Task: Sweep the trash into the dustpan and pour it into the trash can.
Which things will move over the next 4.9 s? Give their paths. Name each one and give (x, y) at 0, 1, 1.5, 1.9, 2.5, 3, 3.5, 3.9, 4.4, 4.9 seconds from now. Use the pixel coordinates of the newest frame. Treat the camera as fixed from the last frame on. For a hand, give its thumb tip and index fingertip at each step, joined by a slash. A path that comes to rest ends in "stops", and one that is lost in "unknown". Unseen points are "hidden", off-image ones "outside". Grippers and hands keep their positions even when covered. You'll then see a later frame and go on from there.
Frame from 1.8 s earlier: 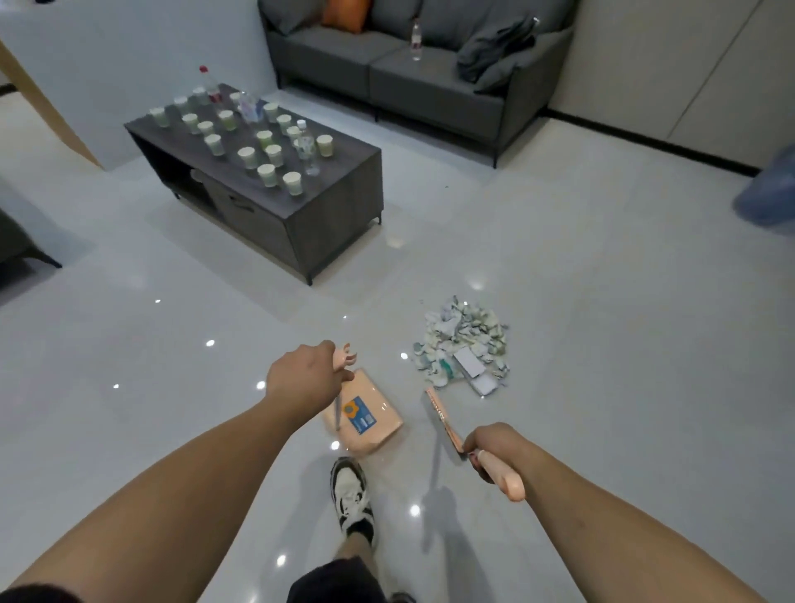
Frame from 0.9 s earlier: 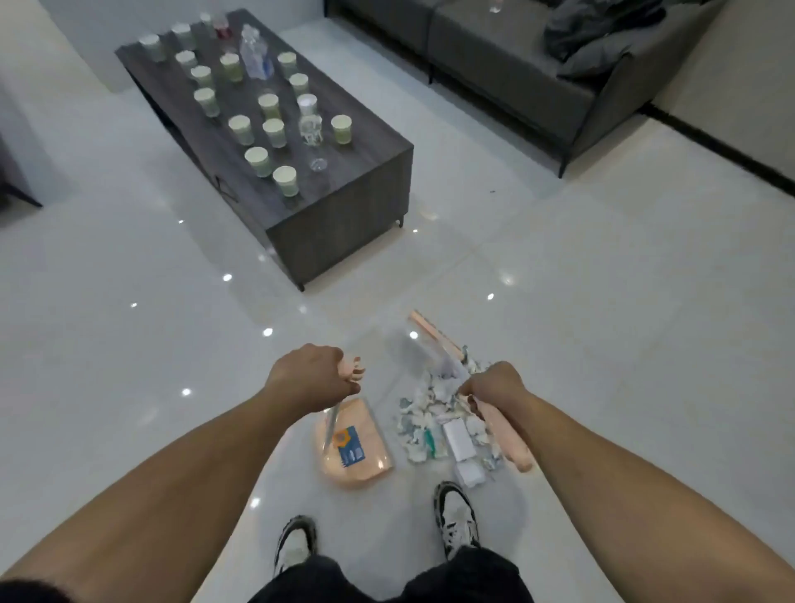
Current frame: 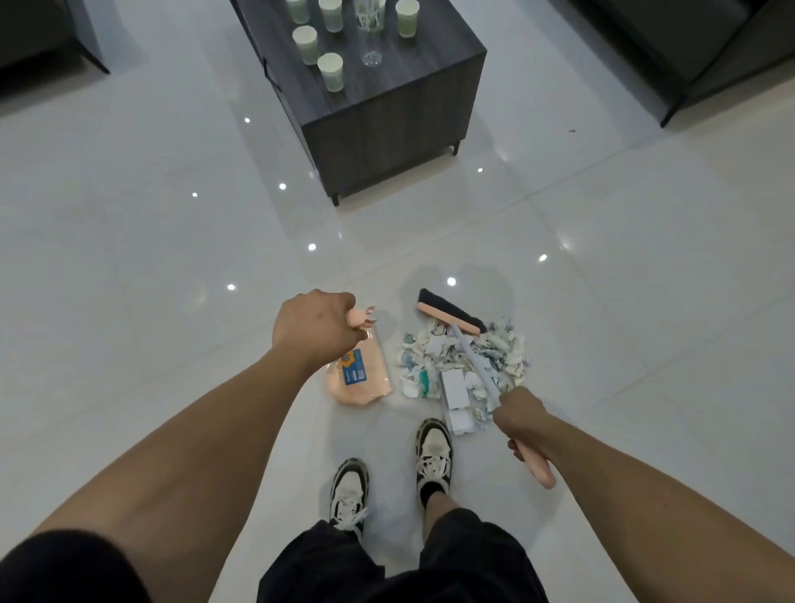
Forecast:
peach long-handled dustpan: (358, 369) (327, 391) (361, 378) (353, 386) (302, 400) (285, 421) (282, 529) outside outside outside
peach broom with black bristles: (476, 362) (494, 403) (519, 429) (476, 434) (358, 434) (350, 451) (381, 527) (444, 557) (486, 587) (425, 572)
pile of crumpled paper scraps: (460, 352) (460, 352) (453, 374) (431, 380) (365, 389) (349, 410) (335, 485) (335, 564) (335, 564) (318, 577)
small white box: (457, 399) (457, 399) (457, 399) (459, 431) (453, 438) (453, 438) (453, 438) (453, 438) (453, 438) (444, 453)
teal and clear plastic wrapper: (421, 382) (421, 382) (421, 382) (416, 419) (409, 447) (403, 465) stops
left hand: (361, 329)/(335, 324) (340, 347)/(312, 338) (370, 341)/(345, 333) (363, 354)/(337, 343) (316, 363)/(286, 354) (273, 376)/(243, 374) (231, 491)/(196, 506) (207, 579)/outside (160, 595)/outside outside
right hand: (510, 418)/(505, 415) (504, 467)/(502, 443) (522, 482)/(513, 480) (488, 497)/(479, 492) (363, 497)/(362, 479) (376, 508)/(368, 503) (425, 568)/(411, 572) outside outside outside

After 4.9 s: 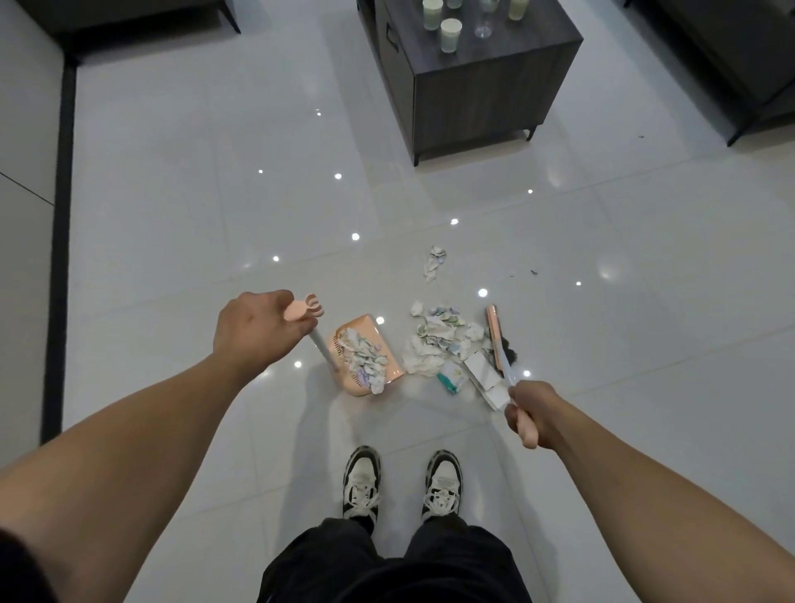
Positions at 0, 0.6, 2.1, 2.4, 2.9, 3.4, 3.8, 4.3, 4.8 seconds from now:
peach long-handled dustpan: (361, 356) (352, 375) (332, 454) (315, 510) (332, 529) (373, 517) (370, 497) (346, 516) (331, 550)
peach broom with black bristles: (507, 370) (486, 336) (392, 453) (394, 481) (450, 492) (564, 464) (507, 436) (419, 504) (451, 526)
pile of crumpled paper scraps: (429, 343) (399, 346) (339, 450) (329, 502) (349, 513) (390, 506) (389, 481) (359, 501) (348, 532)
teal and clear plastic wrapper: (450, 379) (450, 379) hidden (431, 423) (435, 420) (435, 420) (435, 420) (417, 481) (402, 545)
left hand: (308, 315)/(283, 325) (311, 343)/(287, 354) (272, 423)/(247, 451) (245, 496)/(221, 528) (270, 512)/(244, 541) (312, 497)/(282, 523) (305, 491)/(279, 520) (300, 495)/(278, 513) (269, 517)/(251, 538)
right hand: (519, 400)/(507, 400) (504, 371)/(498, 372) (426, 463)/(423, 475) (440, 481)/(430, 493) (493, 516)/(487, 526) (586, 498)/(576, 493) (534, 472)/(526, 476) (463, 540)/(453, 546) (491, 565)/(482, 570)

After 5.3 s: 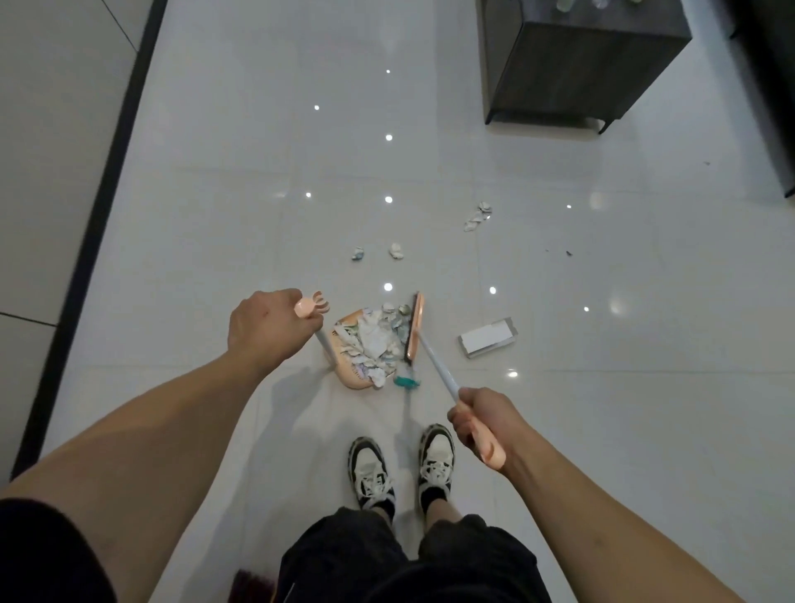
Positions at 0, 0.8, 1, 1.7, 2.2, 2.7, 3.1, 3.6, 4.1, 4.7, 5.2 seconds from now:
peach long-handled dustpan: (356, 351) (344, 360) (343, 358) (392, 265) (412, 244) (406, 257) (413, 247) (407, 253) (384, 283) (392, 280) (371, 317)
peach broom with black bristles: (440, 368) (436, 380) (419, 351) (534, 208) (533, 187) (504, 212) (549, 184) (507, 213) (459, 230) (444, 250) (436, 329)
pile of crumpled paper scraps: (376, 341) (365, 348) (361, 344) (405, 254) (424, 234) (417, 246) (424, 237) (418, 242) (396, 264) (395, 277) (383, 303)
teal and clear plastic wrapper: (406, 380) (402, 345) (381, 335) (405, 278) (411, 274) (405, 286) (404, 284) (398, 290) (396, 294) (394, 298) (400, 326)
left hand: (310, 315)/(292, 324) (301, 331)/(279, 343) (298, 326)/(272, 343) (343, 245)/(319, 270) (371, 230)/(352, 248) (378, 223)/(360, 241) (384, 218)/(367, 234) (376, 229)/(361, 244) (332, 267)/(321, 283) (348, 264)/(333, 283) (329, 283)/(315, 302)
right hand: (460, 396)/(451, 404) (448, 397)/(438, 395) (444, 379)/(432, 376) (537, 233)/(534, 233) (542, 208)/(542, 205) (532, 235)/(524, 237) (556, 208)/(554, 210) (529, 237)/(525, 238) (492, 242)/(488, 249) (482, 257)/(476, 262) (482, 344)/(469, 342)

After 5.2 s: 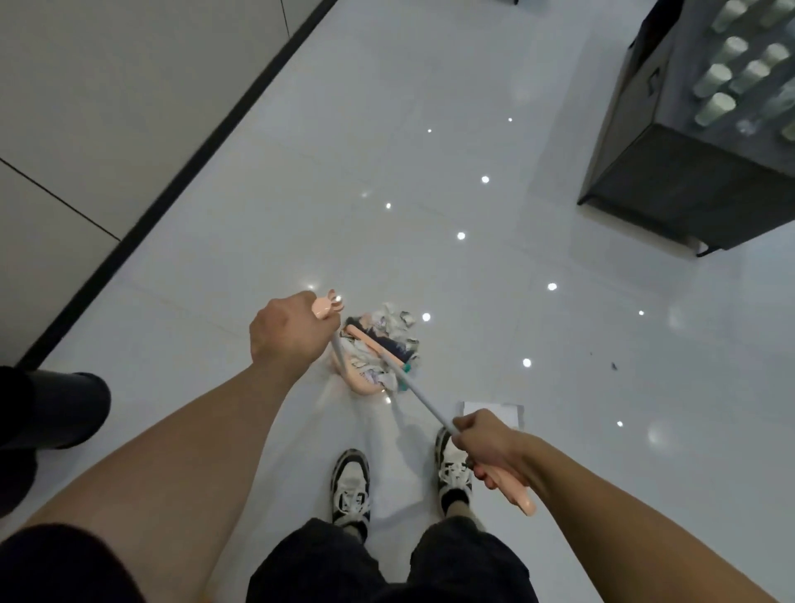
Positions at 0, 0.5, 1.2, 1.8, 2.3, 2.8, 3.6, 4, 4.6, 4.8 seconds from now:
peach long-handled dustpan: (358, 361) (354, 369) (384, 364) (399, 355) (501, 343) (661, 334) (653, 332) (541, 341) (470, 359) (483, 355)
peach broom with black bristles: (422, 398) (446, 396) (536, 436) (507, 415) (593, 399) (747, 415) (685, 391) (595, 386) (598, 341) (588, 326)
pile of crumpled paper scraps: (381, 348) (377, 359) (409, 358) (422, 350) (522, 339) (680, 336) (630, 339) (532, 341) (489, 348) (501, 344)
small white box: (493, 413) (493, 413) (490, 418) (464, 404) (519, 408) stops
teal and clear plastic wrapper: (407, 367) (431, 401) stops
left hand: (331, 310)/(311, 323) (333, 325)/(313, 337) (366, 320)/(347, 326) (389, 307)/(366, 310) (487, 288)/(461, 293) (639, 283)/(612, 285) (618, 278)/(589, 281) (511, 292)/(478, 301) (419, 308)/(392, 326) (427, 325)/(400, 346)
right hand: (461, 437)/(451, 427) (476, 444)/(470, 425) (525, 482)/(514, 478) (510, 460)/(499, 461) (586, 448)/(582, 443) (722, 445)/(729, 445) (697, 432)/(685, 437) (610, 426)/(598, 430) (615, 371)/(605, 371) (607, 353)/(602, 350)

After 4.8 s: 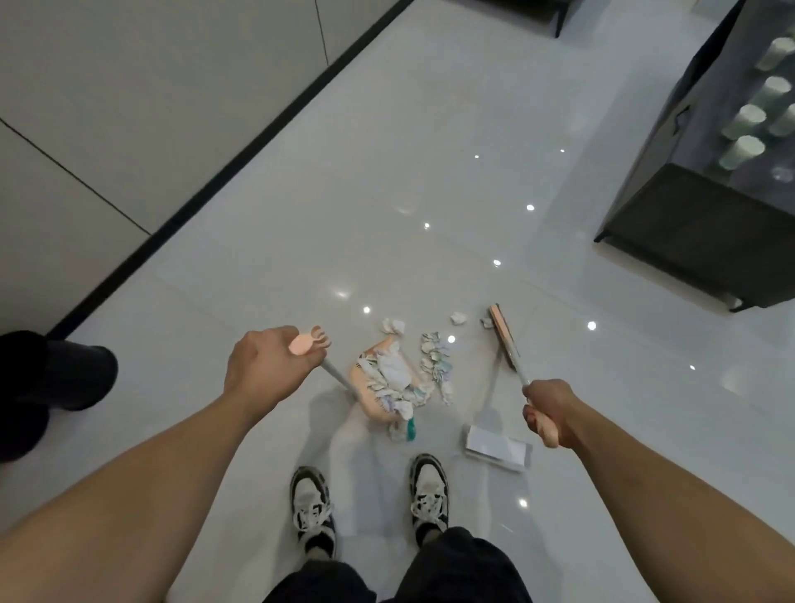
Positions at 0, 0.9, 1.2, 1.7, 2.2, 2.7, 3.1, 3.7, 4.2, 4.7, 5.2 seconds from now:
peach long-handled dustpan: (378, 383) (244, 527) (227, 590) (288, 592) outside outside outside outside outside outside outside
peach broom with black bristles: (518, 369) (402, 460) (397, 530) (460, 465) (436, 543) outside outside outside (346, 564) outside outside
pile of crumpled paper scraps: (399, 374) (261, 515) (242, 577) (306, 578) (303, 592) outside outside outside (268, 600) outside outside
teal and clear plastic wrapper: (405, 429) (395, 444) (382, 481) (383, 530) (383, 530) outside stops
left hand: (320, 345)/(294, 362) (168, 511)/(139, 542) (146, 559)/(118, 593) (203, 586)/outside outside outside outside outside outside outside outside
right hand: (533, 400)/(528, 397) (442, 500)/(434, 499) (448, 581)/(439, 567) (497, 511)/(490, 505) outside/(462, 602) outside outside outside outside/(385, 572) outside outside

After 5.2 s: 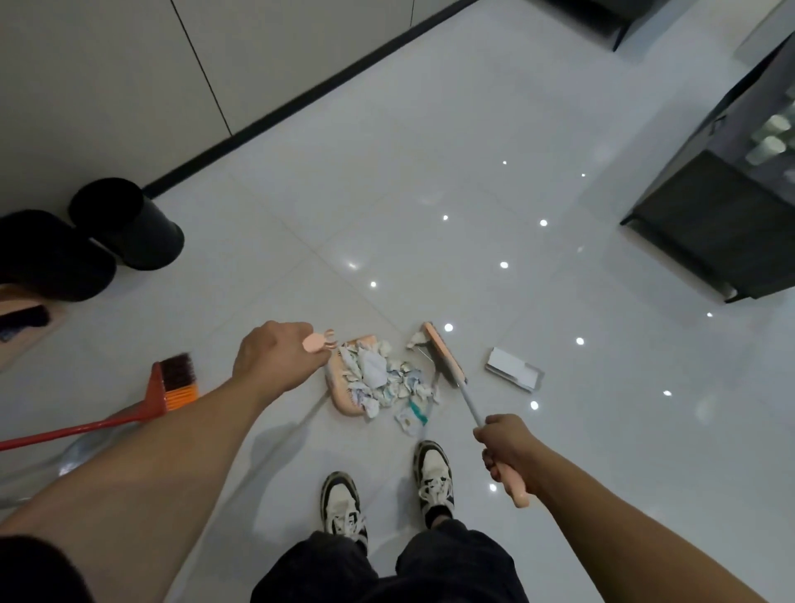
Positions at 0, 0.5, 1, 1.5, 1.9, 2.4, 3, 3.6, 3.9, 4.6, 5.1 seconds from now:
peach long-handled dustpan: (352, 377) (352, 365) (330, 385) (311, 395) (308, 381) (324, 376) (325, 389) (322, 393) (310, 392) (300, 396) (288, 405)
peach broom with black bristles: (470, 402) (449, 412) (450, 444) (416, 424) (443, 380) (424, 387) (443, 415) (422, 429) (396, 431) (381, 441) (382, 427)
pile of crumpled paper scraps: (379, 377) (376, 367) (359, 385) (342, 390) (337, 374) (354, 374) (355, 387) (351, 392) (336, 390) (324, 396) (311, 401)
teal and clear plastic wrapper: (412, 416) (412, 416) (412, 416) (376, 397) (391, 390) (391, 390) (396, 423) (385, 424) (374, 428) (364, 454) (364, 454)
left hand: (324, 348)/(299, 353) (342, 326)/(318, 331) (297, 346)/(273, 350) (281, 344)/(250, 349) (277, 341)/(248, 351) (302, 341)/(269, 349) (294, 354)/(267, 359) (293, 353)/(266, 354) (290, 352)/(263, 353) (286, 354)/(257, 359) (258, 357)/(224, 372)
right hand: (483, 436)/(480, 439) (476, 453)/(478, 438) (457, 480)/(449, 483) (435, 446)/(428, 451) (456, 408)/(455, 416) (453, 422)/(450, 410) (470, 452)/(472, 432) (438, 462)/(428, 466) (416, 468)/(406, 472) (414, 484)/(412, 469) (413, 458)/(412, 456)

